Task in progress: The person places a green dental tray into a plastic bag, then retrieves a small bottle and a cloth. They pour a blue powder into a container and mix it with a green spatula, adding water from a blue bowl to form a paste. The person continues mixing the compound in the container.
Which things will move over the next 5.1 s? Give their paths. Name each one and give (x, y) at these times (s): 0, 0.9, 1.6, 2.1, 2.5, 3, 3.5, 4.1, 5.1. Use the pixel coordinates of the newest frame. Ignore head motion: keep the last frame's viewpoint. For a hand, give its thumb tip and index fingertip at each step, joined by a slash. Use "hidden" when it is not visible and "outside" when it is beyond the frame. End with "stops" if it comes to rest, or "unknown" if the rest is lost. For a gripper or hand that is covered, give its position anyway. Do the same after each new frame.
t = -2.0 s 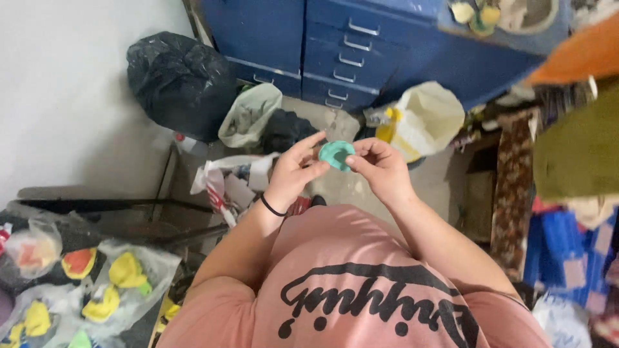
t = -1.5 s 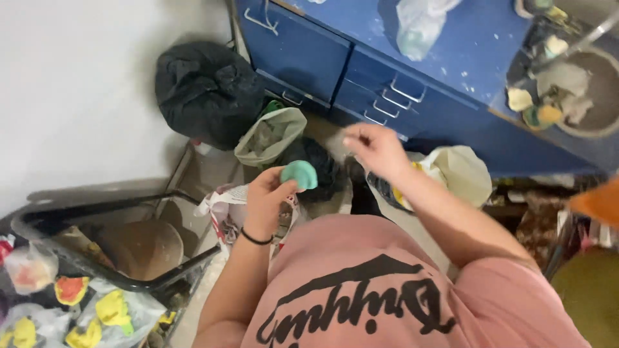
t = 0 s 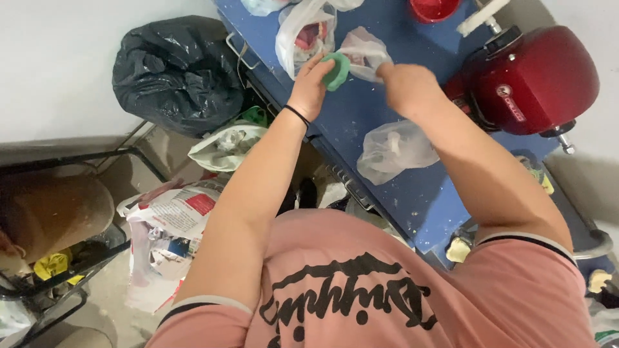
green dental tray: (337, 71) (332, 81) (332, 84) (334, 95) (335, 96) (355, 85) (352, 78) (315, 124) hidden
small clear plastic bag with red contents: (363, 53) (355, 54) (358, 64) (359, 69) (359, 70) (362, 65) (359, 55) (327, 113) hidden
left hand: (331, 60)/(334, 51) (330, 69)/(337, 66) (330, 73)/(338, 67) (331, 83)/(339, 79) (332, 83)/(339, 79) (355, 79)/(350, 78) (342, 90)/(340, 61) (185, 237)/(198, 240) outside
right hand: (405, 89)/(385, 77) (365, 66)/(366, 33) (388, 77)/(383, 81) (400, 89)/(390, 96) (381, 84)/(385, 87) (384, 82)/(363, 73) (384, 86)/(368, 63) (341, 164)/(339, 179) outside

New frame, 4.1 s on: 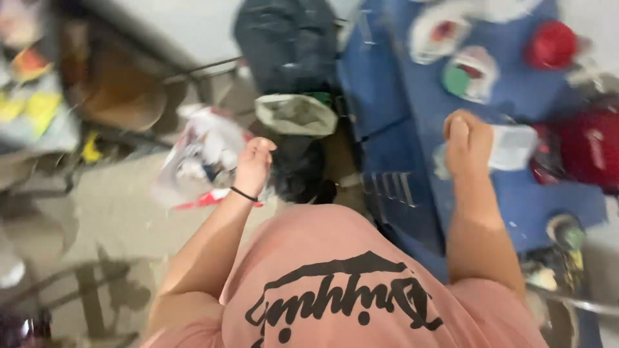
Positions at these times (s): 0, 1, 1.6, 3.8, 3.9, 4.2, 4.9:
left hand: (264, 142)/(273, 150) outside outside outside outside outside outside
right hand: (456, 124)/(445, 138) (130, 241)/(119, 226) outside outside outside outside outside

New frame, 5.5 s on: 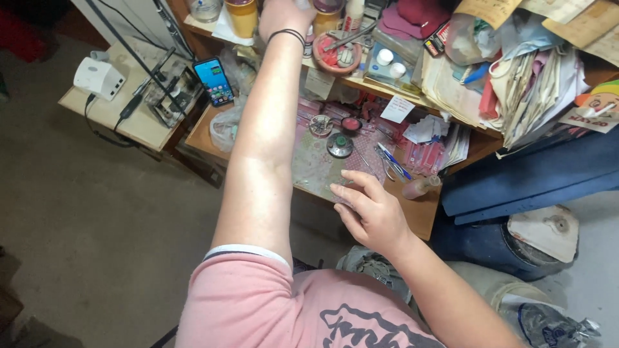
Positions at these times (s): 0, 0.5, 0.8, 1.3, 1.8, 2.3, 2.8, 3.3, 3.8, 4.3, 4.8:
small whitish bottle: (289, 45) (300, 39) (366, 159) (476, 279) outside outside outside outside outside outside outside
left hand: (315, 1)/outside (315, 54)/(290, 25) (374, 175)/(368, 144) (466, 296)/(484, 270) outside outside outside outside outside stops
right hand: (339, 204)/(333, 188) (371, 204)/(368, 191) (396, 227)/(394, 215) (461, 313)/(470, 308) outside outside outside outside outside outside outside

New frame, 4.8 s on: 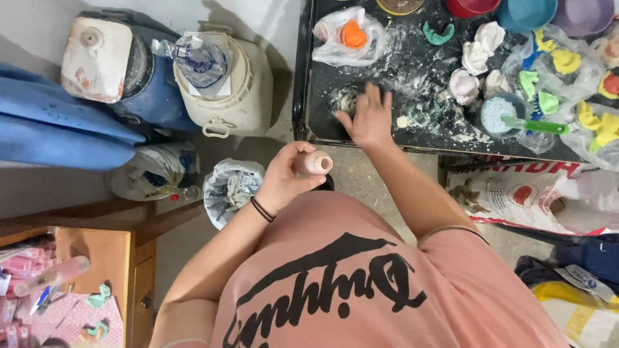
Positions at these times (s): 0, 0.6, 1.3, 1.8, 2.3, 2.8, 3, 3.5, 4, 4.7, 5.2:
small whitish bottle: (314, 163) (201, 182) outside hidden hidden hidden hidden hidden hidden hidden hidden
left hand: (325, 179)/(311, 149) (213, 192)/(189, 169) outside unknown
right hand: (333, 117)/(356, 103) (334, 130)/(331, 121) (116, 267)/(86, 270) (99, 305)/(65, 312) (113, 297)/(83, 300) (201, 301)/(174, 315) (244, 340)/outside outside outside outside outside

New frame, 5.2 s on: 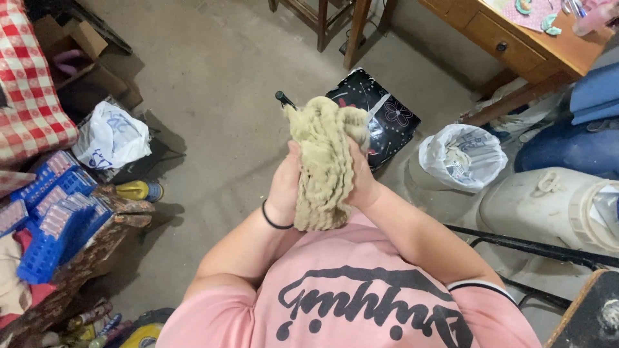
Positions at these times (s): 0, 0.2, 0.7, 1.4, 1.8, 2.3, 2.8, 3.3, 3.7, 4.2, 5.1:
beige knitted cloth: (324, 162) (320, 148) (310, 147) (321, 134) (395, 200) hidden hidden hidden hidden hidden hidden
left hand: (290, 142)/(327, 138) (309, 183)/(306, 134) (256, 115)/(246, 92) (333, 167)/(315, 160) (441, 201)/(438, 183) (539, 313)/(538, 295) outside outside outside outside outside
right hand: (314, 196)/(346, 116) (372, 135)/(380, 111) (363, 137)/(384, 112) (456, 275)/(467, 267) outside outside outside outside outside outside outside

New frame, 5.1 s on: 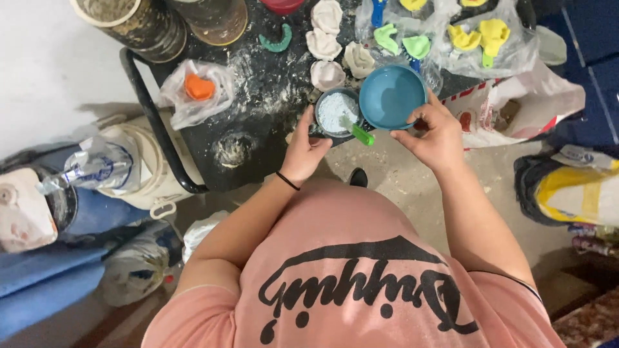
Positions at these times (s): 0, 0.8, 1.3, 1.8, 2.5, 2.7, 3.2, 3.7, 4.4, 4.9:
green-handled spatula: (361, 133) (361, 133) (361, 133) (361, 133) (361, 133) (361, 133) (361, 133) (361, 133) (370, 107) (363, 113)
blue plastic bowl: (393, 97) (383, 91) (383, 85) (381, 84) (383, 43) outside outside hidden hidden hidden
left hand: (331, 137)/(308, 107) (333, 149)/(313, 117) (334, 150)/(314, 117) (334, 150)/(314, 119) (326, 152)/(303, 122) (316, 158)/(294, 130) (286, 174)/(262, 153) (324, 151)/(297, 119) (351, 139)/(327, 88) (350, 135)/(327, 90)
right hand: (391, 132)/(411, 121) (391, 122)/(406, 112) (390, 116)/(406, 107) (390, 114)/(404, 106) (386, 76)/(406, 62) (366, 22)/(385, 10) outside (367, 132)/(359, 102) (365, 115)/(359, 107) (348, 123)/(344, 116)

